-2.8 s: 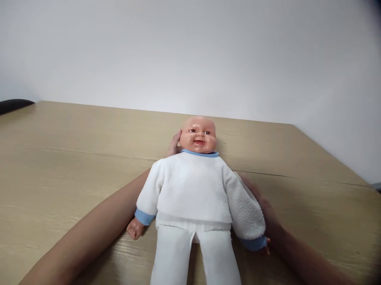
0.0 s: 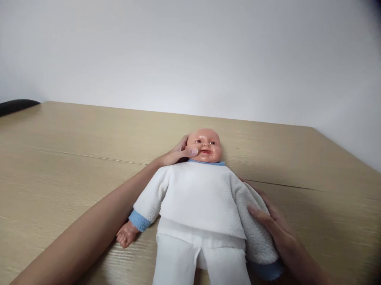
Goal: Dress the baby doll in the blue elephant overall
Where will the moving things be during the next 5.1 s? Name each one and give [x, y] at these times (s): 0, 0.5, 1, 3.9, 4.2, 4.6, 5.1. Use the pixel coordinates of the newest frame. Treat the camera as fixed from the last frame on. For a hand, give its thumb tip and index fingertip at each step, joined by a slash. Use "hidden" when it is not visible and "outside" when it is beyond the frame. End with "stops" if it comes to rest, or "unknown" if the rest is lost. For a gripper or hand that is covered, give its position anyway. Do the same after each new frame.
baby doll in white clothes: [201, 206] [202, 206] [202, 206] [196, 268] stops

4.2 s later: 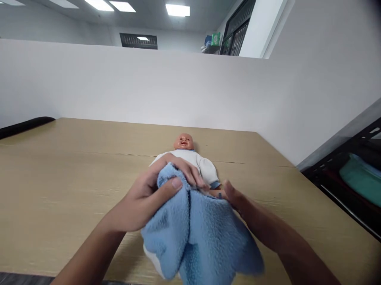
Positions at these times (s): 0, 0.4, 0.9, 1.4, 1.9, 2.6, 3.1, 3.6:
blue elephant overall: [195, 230] [184, 175] [183, 170] [187, 167] [181, 165] [180, 167] [189, 161] [196, 169]
left hand: [182, 179]/[193, 184] [184, 155]/[193, 142] [184, 132]/[186, 143] [197, 154]/[191, 148] [177, 122]/[179, 132] [164, 118]/[172, 116] [168, 137]/[168, 145] [187, 160]/[193, 149]
right hand: [217, 190]/[205, 211] [198, 151]/[205, 155] [204, 172]/[195, 143] [200, 135]/[203, 141] [205, 149]/[202, 146] [197, 162]/[196, 149] [202, 137]/[209, 137] [212, 135]/[216, 134]

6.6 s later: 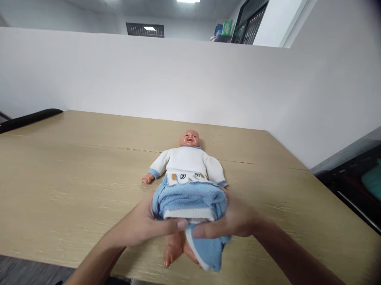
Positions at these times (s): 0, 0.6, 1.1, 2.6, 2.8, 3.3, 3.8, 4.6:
blue elephant overall: [192, 210] [187, 226] [187, 203] [187, 211] [196, 212] stops
left hand: [185, 230]/[190, 201] [176, 217]/[179, 213] [175, 201]/[175, 200] [163, 205]/[165, 192] [160, 193]/[160, 177] [205, 208]/[202, 194] [201, 195]/[199, 187] [204, 204]/[209, 203]
right hand: [199, 244]/[181, 201] [192, 225]/[186, 217] [193, 204]/[194, 202] [197, 207]/[193, 196] [208, 207]/[202, 192] [215, 198]/[211, 193] [222, 189]/[222, 184] [218, 229]/[206, 218]

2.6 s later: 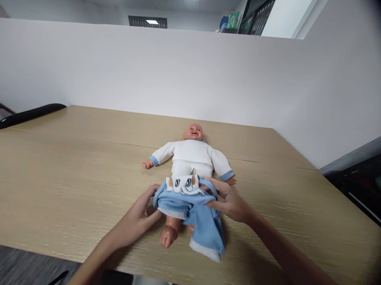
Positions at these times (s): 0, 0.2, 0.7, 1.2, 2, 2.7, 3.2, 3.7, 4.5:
blue elephant overall: [192, 209] [200, 210] [203, 211] [204, 209] [201, 210] [201, 207] [201, 201] [203, 201] [203, 224]
left hand: [168, 202]/[169, 189] [164, 190]/[164, 173] [212, 207]/[207, 192] [207, 194]/[204, 185] [210, 202]/[215, 202] [200, 215]/[206, 211] [201, 209]/[209, 208] [203, 208]/[215, 202] [197, 226]/[207, 206]
right hand: [202, 205]/[198, 193] [213, 205]/[207, 190] [222, 196]/[216, 191] [228, 187]/[228, 182] [225, 228]/[211, 217] [225, 231]/[206, 214] [232, 220]/[207, 203] [218, 196]/[213, 182] [214, 239]/[220, 230]

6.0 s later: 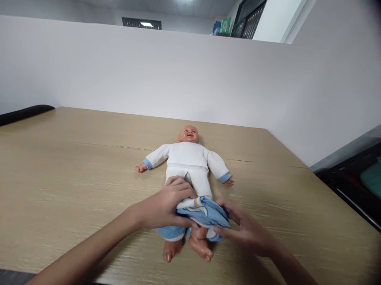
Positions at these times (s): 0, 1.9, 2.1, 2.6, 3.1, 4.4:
blue elephant overall: [196, 215] [189, 192] stops
left hand: [196, 229]/[195, 207] [173, 162]/[172, 168] [173, 158]/[174, 164] [167, 168]/[165, 171] [171, 157]/[169, 162] [166, 165]/[165, 168]
right hand: [214, 229]/[213, 217] [208, 166]/[204, 166] [208, 163]/[203, 163] [210, 174]/[203, 168] [207, 167]/[205, 167] [208, 168]/[207, 171]

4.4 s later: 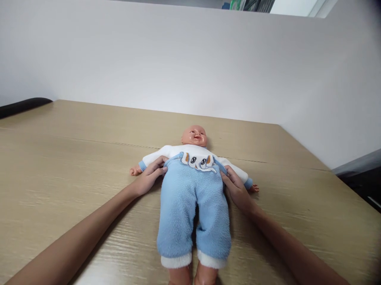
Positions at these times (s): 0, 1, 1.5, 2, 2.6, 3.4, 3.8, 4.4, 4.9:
baby doll in white clothes: [195, 176] [195, 172] [196, 171] [195, 175] [192, 175] [191, 175] [193, 175] [192, 174] [187, 174]
blue elephant overall: [195, 201] [198, 194] [195, 195] [195, 200] [191, 202] [190, 202] [190, 200] [188, 199] [186, 200]
left hand: [169, 168]/[169, 171] [171, 172]/[168, 173] [168, 168]/[170, 164] [167, 169]/[174, 163] [169, 159]/[167, 164] [164, 159]/[164, 159] [163, 158]/[164, 159] [161, 167]/[163, 163] [153, 153]/[155, 157]
right hand: [218, 171]/[216, 175] [220, 170]/[214, 179] [223, 174]/[217, 165] [221, 177]/[217, 173] [215, 171]/[216, 171] [169, 148]/[168, 146] [159, 154]/[156, 156] [175, 146]/[164, 143] [165, 158]/[175, 160]

